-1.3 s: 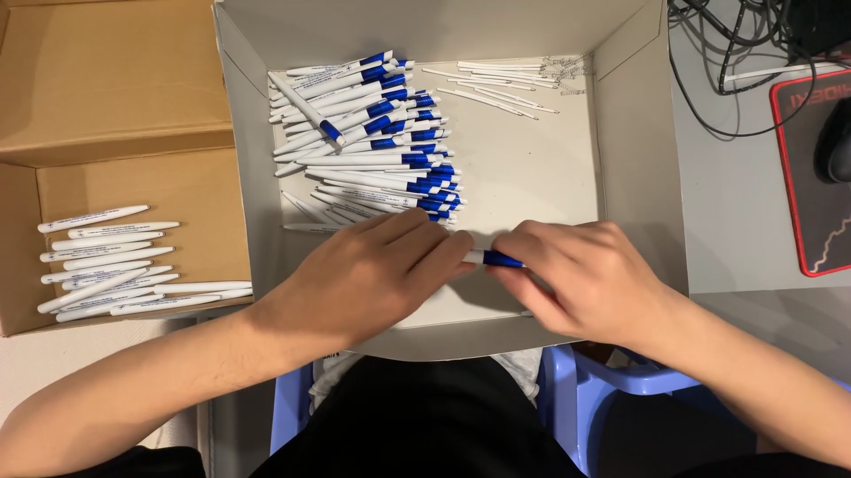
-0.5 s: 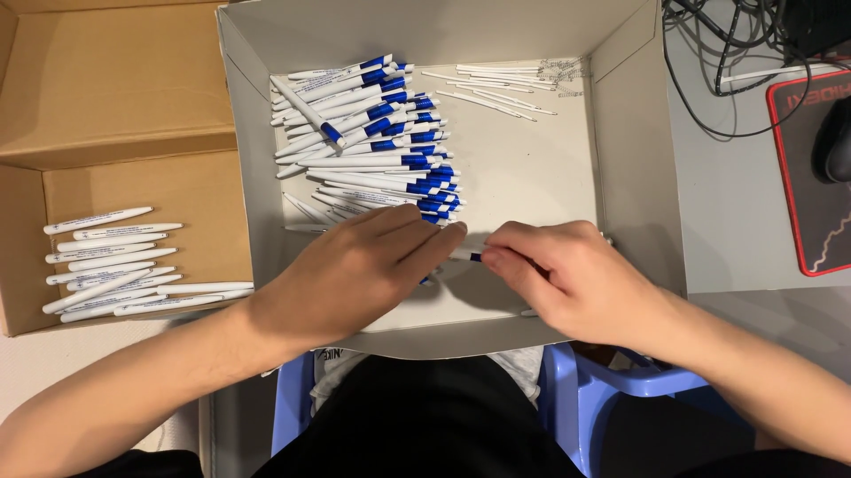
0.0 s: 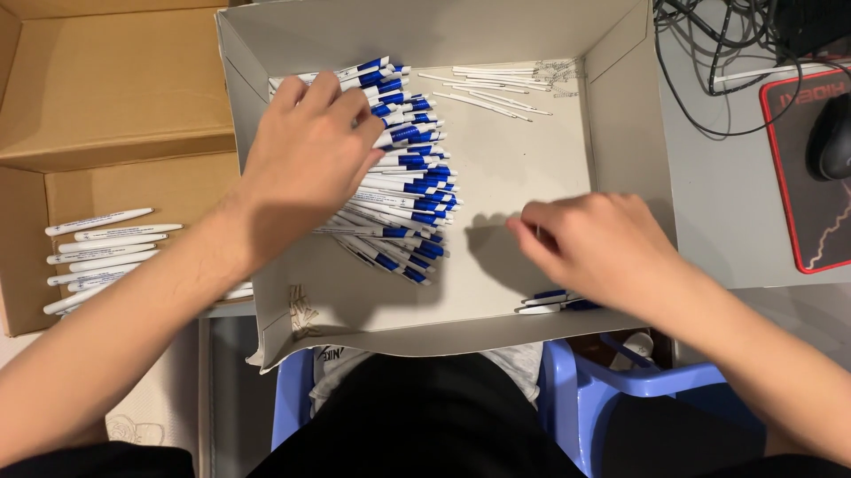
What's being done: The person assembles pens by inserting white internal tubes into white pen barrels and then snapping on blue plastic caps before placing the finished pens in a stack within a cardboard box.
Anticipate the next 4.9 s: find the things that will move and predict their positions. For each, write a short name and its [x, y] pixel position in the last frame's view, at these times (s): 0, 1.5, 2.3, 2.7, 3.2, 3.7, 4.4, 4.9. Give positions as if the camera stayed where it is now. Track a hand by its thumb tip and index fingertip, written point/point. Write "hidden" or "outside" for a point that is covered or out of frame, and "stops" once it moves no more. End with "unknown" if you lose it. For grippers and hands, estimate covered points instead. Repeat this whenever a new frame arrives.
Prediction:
small metal spring: hidden hidden hidden hidden hidden [451, 223] [435, 249] [443, 249]
right hand: [519, 223]/[528, 237] [608, 110]/[588, 111] [585, 103]/[570, 108] [594, 95]/[576, 96] [557, 135]/[545, 139] [462, 234]/[456, 235] [447, 252]/[440, 250] [454, 249]/[455, 253]

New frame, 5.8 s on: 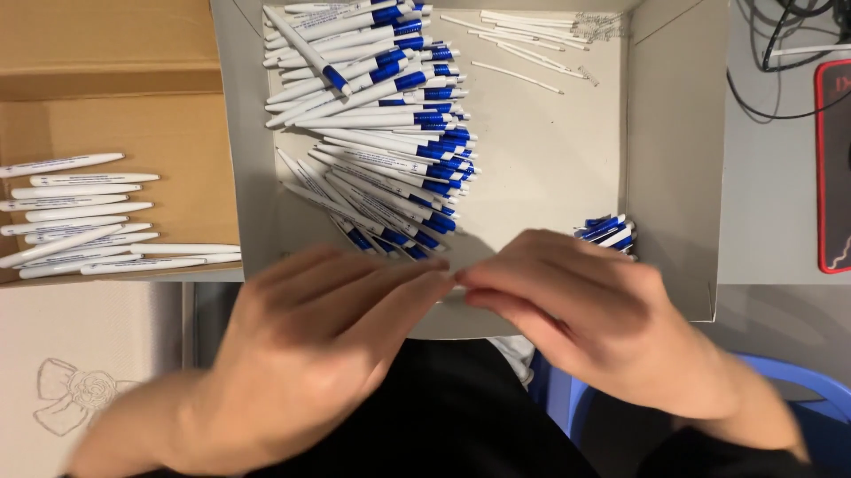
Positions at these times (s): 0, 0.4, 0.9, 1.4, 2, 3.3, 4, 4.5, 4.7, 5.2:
thin white ink refill: [449, 276] [468, 213] [502, 253] [510, 209] [578, 181] [549, 228] [540, 229] hidden hidden hidden
small metal spring: hidden hidden hidden hidden [578, 175] [525, 228] hidden hidden hidden hidden
white pen barrel: [60, 163] [60, 163] [60, 163] [60, 163] hidden [415, 204] [444, 227] [349, 205] [310, 196] [197, 215]
left hand: [426, 299]/[442, 277] [443, 219]/[438, 252] [464, 250]/[475, 254] [471, 226]/[470, 224] [193, 87]/[173, 62] [318, 241]/[308, 235] [375, 266]/[375, 247] [381, 263]/[407, 244] [299, 247]/[320, 240] [217, 251]/[224, 245]
right hand: [479, 298]/[470, 274] [489, 240]/[476, 246] [508, 263]/[509, 242] [497, 243]/[492, 217] [570, 191]/[549, 205] [559, 230]/[550, 224] [559, 237]/[508, 202] [401, 344]/[327, 223] [416, 253]/[380, 190] [306, 283]/[290, 287]

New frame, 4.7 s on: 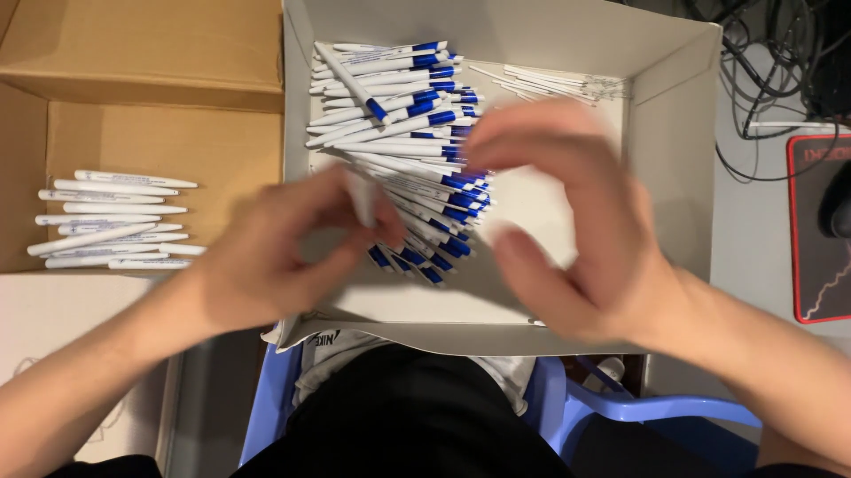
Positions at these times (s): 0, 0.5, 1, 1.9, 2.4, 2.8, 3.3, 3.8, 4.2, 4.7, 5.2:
white pen barrel: [362, 197] [240, 198] [229, 199] [416, 238] [430, 212] [435, 206] [447, 202] [463, 208] [474, 221] [467, 207] [469, 188]
small translucent plunger piece: hidden hidden hidden [471, 225] [463, 220] [459, 217] [483, 214] [486, 214] [489, 215] [492, 216] [500, 222]
blue pen cap with white clip: hidden hidden hidden hidden hidden [569, 238] [532, 225] [509, 235] [511, 242] [507, 238] [503, 238]
left hand: [359, 237]/[381, 231] [281, 236]/[294, 229] [285, 228]/[281, 224] [454, 234]/[431, 235] [445, 227]/[435, 217] [448, 220]/[438, 216] [470, 212]/[452, 212] [452, 217]/[477, 208] [457, 229]/[477, 223] [461, 215]/[477, 214] [485, 214]/[494, 209]
right hand: [484, 240]/[459, 185] [335, 281]/[318, 284] [323, 269]/[308, 261] [531, 251]/[535, 247] [548, 304]/[552, 307] [549, 240]/[548, 234] [527, 233]/[514, 212] [504, 247]/[492, 222] [501, 251]/[488, 226] [501, 251]/[490, 223] [497, 255]/[496, 225]

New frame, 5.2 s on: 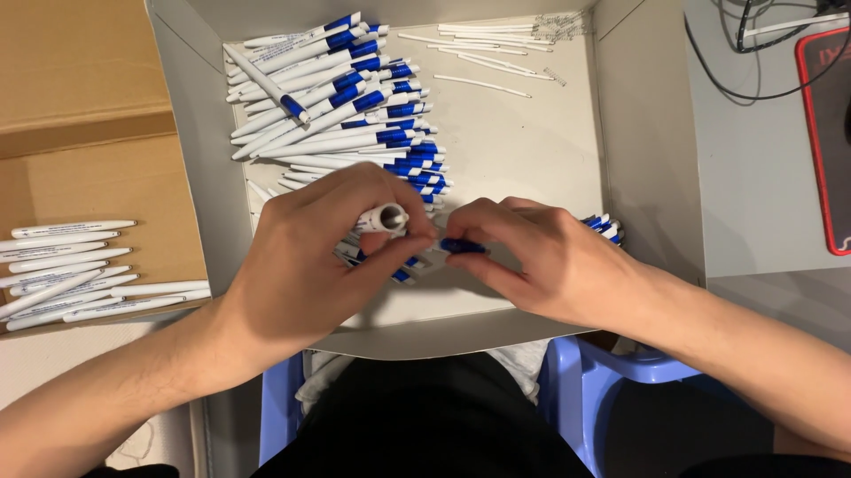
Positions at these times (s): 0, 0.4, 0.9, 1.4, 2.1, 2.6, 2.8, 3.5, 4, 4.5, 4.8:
white pen barrel: [376, 219] [396, 240] [385, 220] [403, 188] [388, 164] [417, 169] [422, 165] [409, 152] [438, 164] [428, 161] [438, 163]
blue pen cap with white clip: [461, 246] [464, 247] [468, 228] [477, 220] [508, 166] [495, 169] [496, 164] [466, 152] [474, 164] [458, 166] [461, 171]
left hand: [420, 233]/[423, 229] [441, 249]/[421, 253] [433, 232]/[345, 271] [453, 231]/[377, 243] [384, 206]/[381, 169] [396, 230]/[408, 205] [404, 229]/[411, 201] [409, 221]/[422, 187] [429, 233]/[429, 196] [424, 231]/[429, 194] [429, 234]/[430, 204]
right hand: [456, 266]/[452, 232] [458, 269]/[454, 238] [464, 255]/[468, 222] [470, 245]/[466, 221] [492, 201]/[492, 184] [481, 220]/[473, 203] [469, 222]/[460, 205] [451, 211]/[432, 167] [468, 189]/[472, 235] [463, 204]/[454, 211] [462, 194]/[474, 232]

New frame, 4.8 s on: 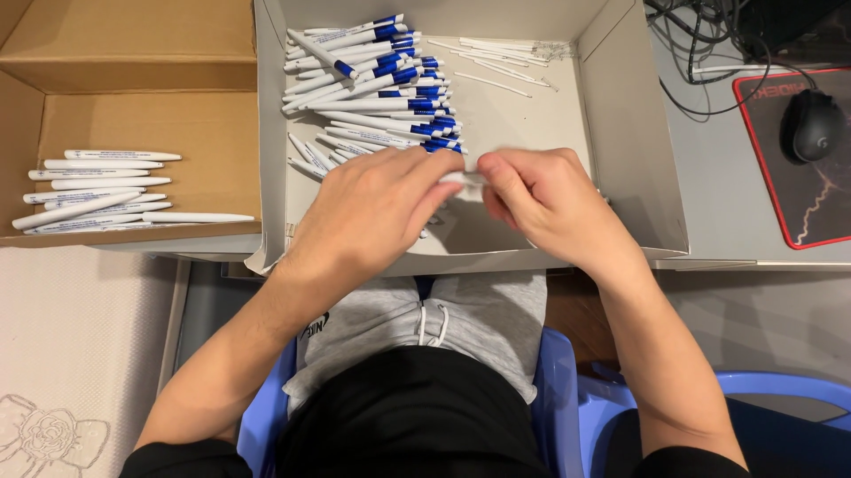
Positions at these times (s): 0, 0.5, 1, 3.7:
white pen barrel: [448, 178] [448, 186] [447, 187] [337, 86]
blue pen cap with white clip: [469, 178] [471, 182] [471, 184] [358, 101]
left hand: [455, 187]/[455, 171] [453, 198]/[460, 173] [460, 206]/[461, 169] [152, 150]/[152, 136]
right hand: [480, 162]/[486, 196] [484, 168]/[511, 220] [483, 176]/[491, 207] unknown

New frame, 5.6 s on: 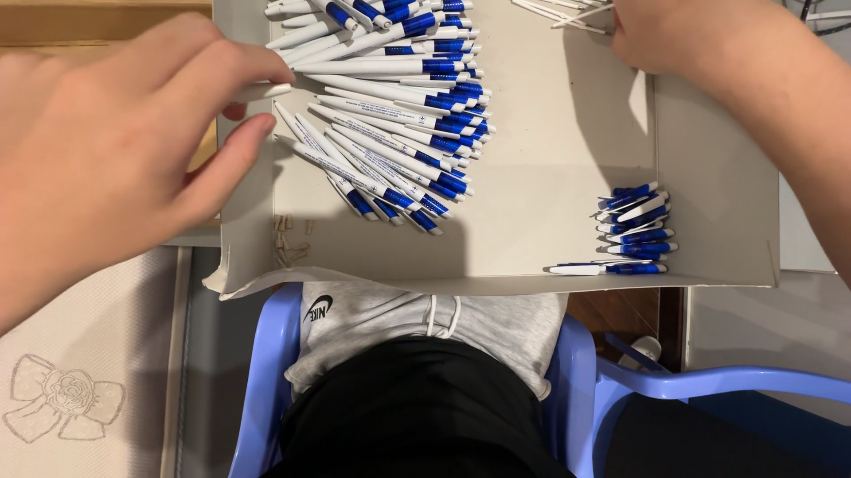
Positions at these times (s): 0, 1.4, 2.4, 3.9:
white pen barrel: [253, 92] [407, 139] [398, 141] [403, 81]
thin white ink refill: hidden [500, 128] [497, 129] [555, 84]
left hand: [256, 98]/[266, 74] [431, 154]/[418, 155] [424, 149]/[416, 149] [368, 102]/[345, 80]
right hand: [642, 20]/[655, 35] [521, 135]/[535, 127] [505, 134]/[506, 128] [563, 85]/[527, 71]

